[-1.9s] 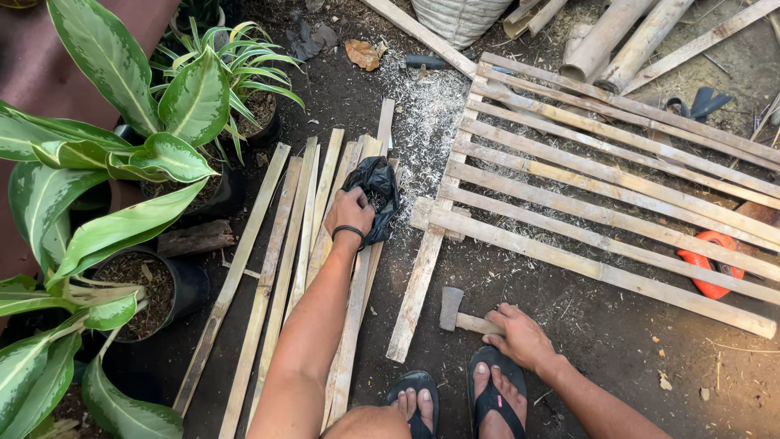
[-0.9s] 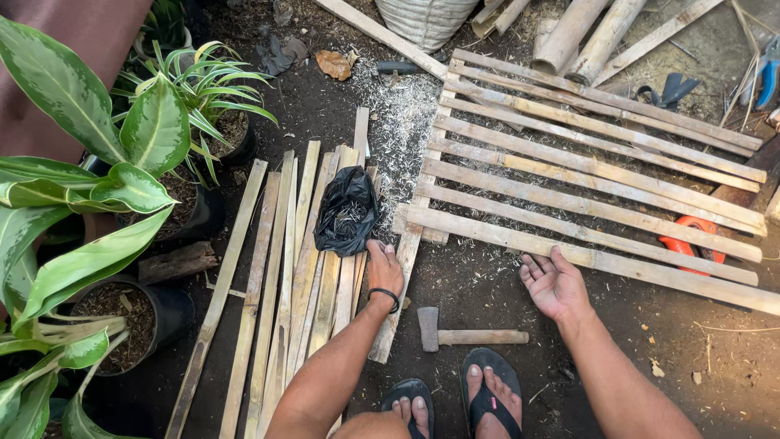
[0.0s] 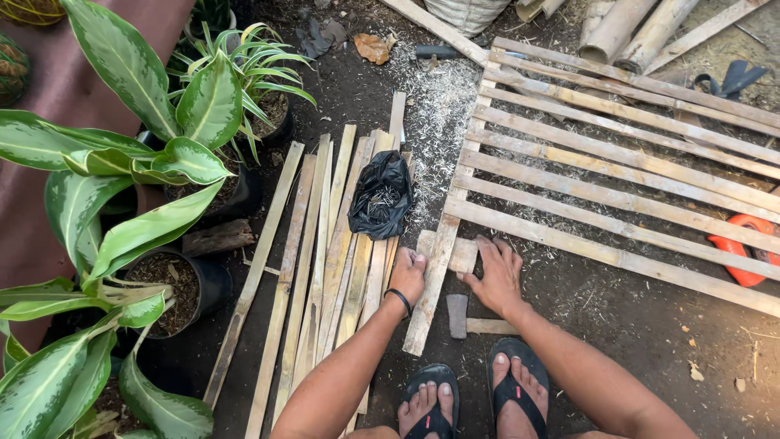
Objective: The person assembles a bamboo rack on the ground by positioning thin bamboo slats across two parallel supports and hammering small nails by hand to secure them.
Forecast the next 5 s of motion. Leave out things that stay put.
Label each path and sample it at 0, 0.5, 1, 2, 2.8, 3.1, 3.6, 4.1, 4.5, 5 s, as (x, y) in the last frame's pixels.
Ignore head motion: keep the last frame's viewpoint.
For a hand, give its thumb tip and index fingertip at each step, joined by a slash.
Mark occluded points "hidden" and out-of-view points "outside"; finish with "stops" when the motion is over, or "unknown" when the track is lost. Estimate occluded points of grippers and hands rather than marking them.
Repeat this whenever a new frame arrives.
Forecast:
pale bamboo slat: (318, 254) (318, 254) (318, 254) (311, 239) (337, 194) (402, 177) (570, 301) (603, 293) (612, 291) (612, 291)
left hand: (421, 257)/(418, 260) (428, 273)/(422, 277) (416, 227)/(411, 232) (322, 210)/(318, 213) (342, 181)/(341, 188) (401, 162)/(406, 169) (401, 209)/(406, 220) (440, 247)/(438, 251) (438, 256)/(434, 262) (438, 256)/(436, 261)
right hand: (461, 277)/(479, 238) (464, 279)/(485, 242) (480, 291)/(490, 261) (492, 306)/(489, 296) (506, 285)/(500, 276) (507, 269)/(511, 227) (559, 308)/(561, 282) (560, 293)/(561, 266) (560, 284)/(547, 261) (559, 286)/(546, 261)

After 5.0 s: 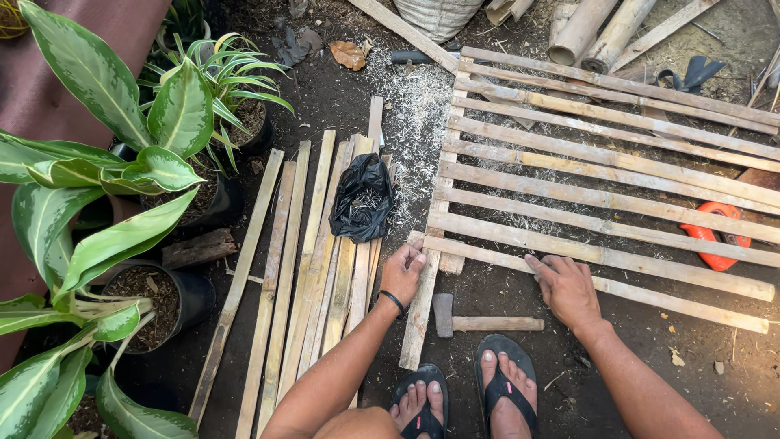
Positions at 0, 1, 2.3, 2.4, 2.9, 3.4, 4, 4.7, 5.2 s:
small hatchet with wooden handle: (478, 323) (478, 323) (478, 323) (478, 323) (474, 327) (473, 331) (474, 327) (494, 253) (469, 250)
left hand: (422, 256)/(421, 261) (424, 259)/(420, 263) (416, 241)/(416, 237) (410, 238)/(419, 237) (405, 238)/(410, 232) (431, 239)/(432, 235) (432, 239)/(437, 235) (433, 243)/(429, 227) (432, 243)/(426, 230)
right hand: (542, 280)/(528, 256) (543, 281)/(528, 257) (498, 331)/(493, 315) (499, 331)/(495, 311) (505, 336)/(504, 323) (504, 351)/(494, 325) (506, 351)/(498, 329) (504, 293)/(499, 277) (480, 283)/(486, 260)

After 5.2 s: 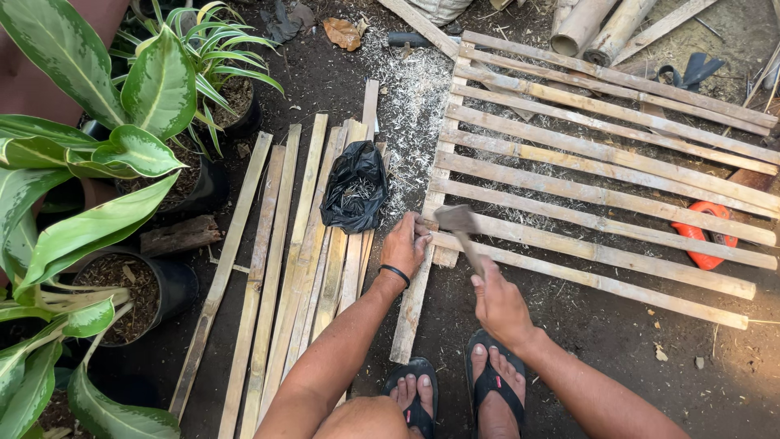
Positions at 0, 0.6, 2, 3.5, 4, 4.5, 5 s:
small hatchet with wooden handle: (467, 245) (470, 244) (458, 234) (447, 244) (452, 241) (464, 276) (466, 292)
left hand: (426, 235)/(420, 222) (426, 237)/(419, 221) (423, 242)/(404, 216) (421, 248)/(414, 230) (419, 249)/(405, 218) (360, 199)/(366, 189) (343, 188)/(345, 187)
right hand: (476, 278)/(481, 254) (483, 281)/(485, 264) (478, 284)/(480, 258) (474, 290)/(467, 263) (471, 288)/(474, 262) (487, 309)/(487, 284) (495, 318)/(496, 299)

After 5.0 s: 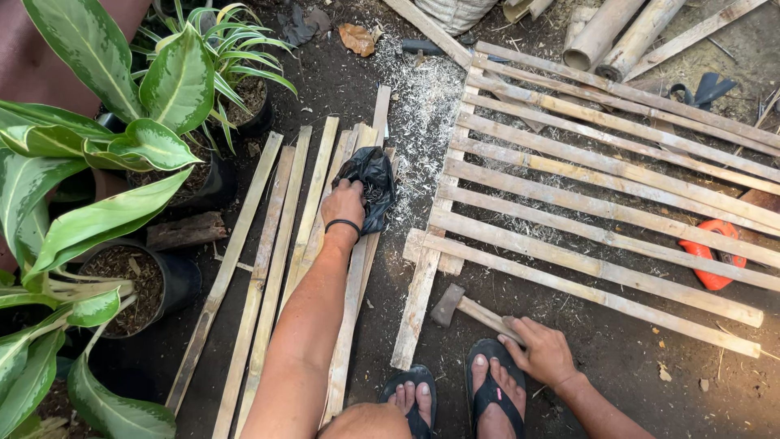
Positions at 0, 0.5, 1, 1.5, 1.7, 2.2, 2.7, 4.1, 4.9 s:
small hatchet with wooden handle: (475, 311) (461, 344) (464, 355) stops
yellowish bamboo slat: (301, 241) (301, 241) (301, 241) (301, 241) (301, 241) (306, 189) (466, 253) (593, 342) (597, 331)
left hand: (358, 196)/(360, 194) (386, 213)/(384, 194) (462, 316)/(466, 279) (313, 225)/(308, 214) (306, 250)/(293, 241) (302, 192)/(294, 179) (498, 273)/(507, 274) (426, 281)/(414, 267) (428, 275)/(408, 253)
right hand: (503, 338)/(505, 319) (486, 347)/(495, 340) (472, 331)/(465, 310) (472, 343)/(469, 334) (471, 343)/(475, 341) (478, 325)/(481, 327) (532, 327)/(540, 315) (534, 314)/(539, 317) (540, 308)/(548, 311)

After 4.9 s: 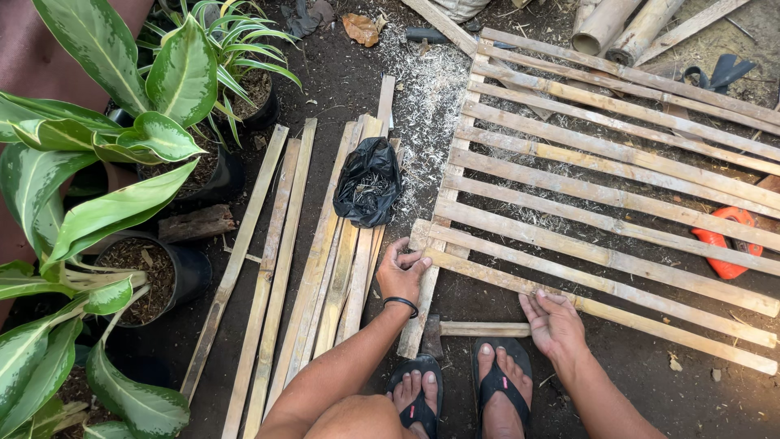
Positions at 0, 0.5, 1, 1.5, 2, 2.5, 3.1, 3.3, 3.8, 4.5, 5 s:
left hand: (429, 261)/(409, 240) (430, 262)/(409, 241) (430, 262)/(408, 242) (430, 265)/(405, 243) (428, 264)/(409, 244) (429, 264)/(418, 250) (424, 264)/(432, 256) (429, 268)/(430, 247) (430, 263)/(424, 253) (426, 259)/(424, 242) (432, 260)/(423, 245)
right hand: (542, 293)/(550, 295) (543, 291)/(551, 293) (540, 296)/(544, 297) (546, 291)/(553, 292) (542, 292)/(550, 294) (530, 301)/(536, 302) (464, 272)/(463, 270) (448, 261)/(450, 260) (437, 258)/(436, 254) (436, 267)/(436, 259) (471, 333)/(467, 316)

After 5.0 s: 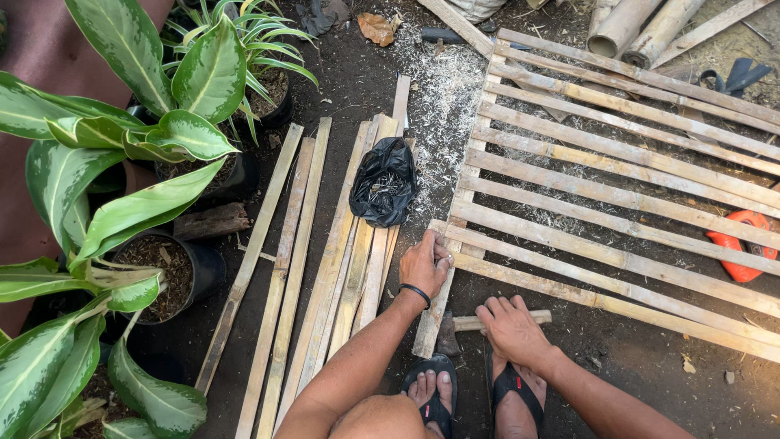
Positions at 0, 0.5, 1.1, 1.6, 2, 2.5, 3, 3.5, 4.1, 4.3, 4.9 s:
small hatchet with wooden handle: (478, 322) (492, 278) (483, 264) (501, 267) (511, 260) (513, 285) (506, 285) (478, 275) (505, 283) (477, 263) (474, 267)
left hand: (448, 259)/(439, 244) (448, 257)/(439, 241) (448, 258)/(439, 242) (449, 257)/(438, 241) (447, 258)/(437, 241) (441, 265)/(426, 259) (443, 262)/(439, 267) stops
right hand: (486, 332)/(482, 316) (499, 318)/(491, 291) (501, 299)/(499, 268) (498, 294)/(506, 270) (506, 288)/(516, 284) (513, 312)/(517, 305) (496, 308)/(507, 284) (494, 301)/(504, 292) stops

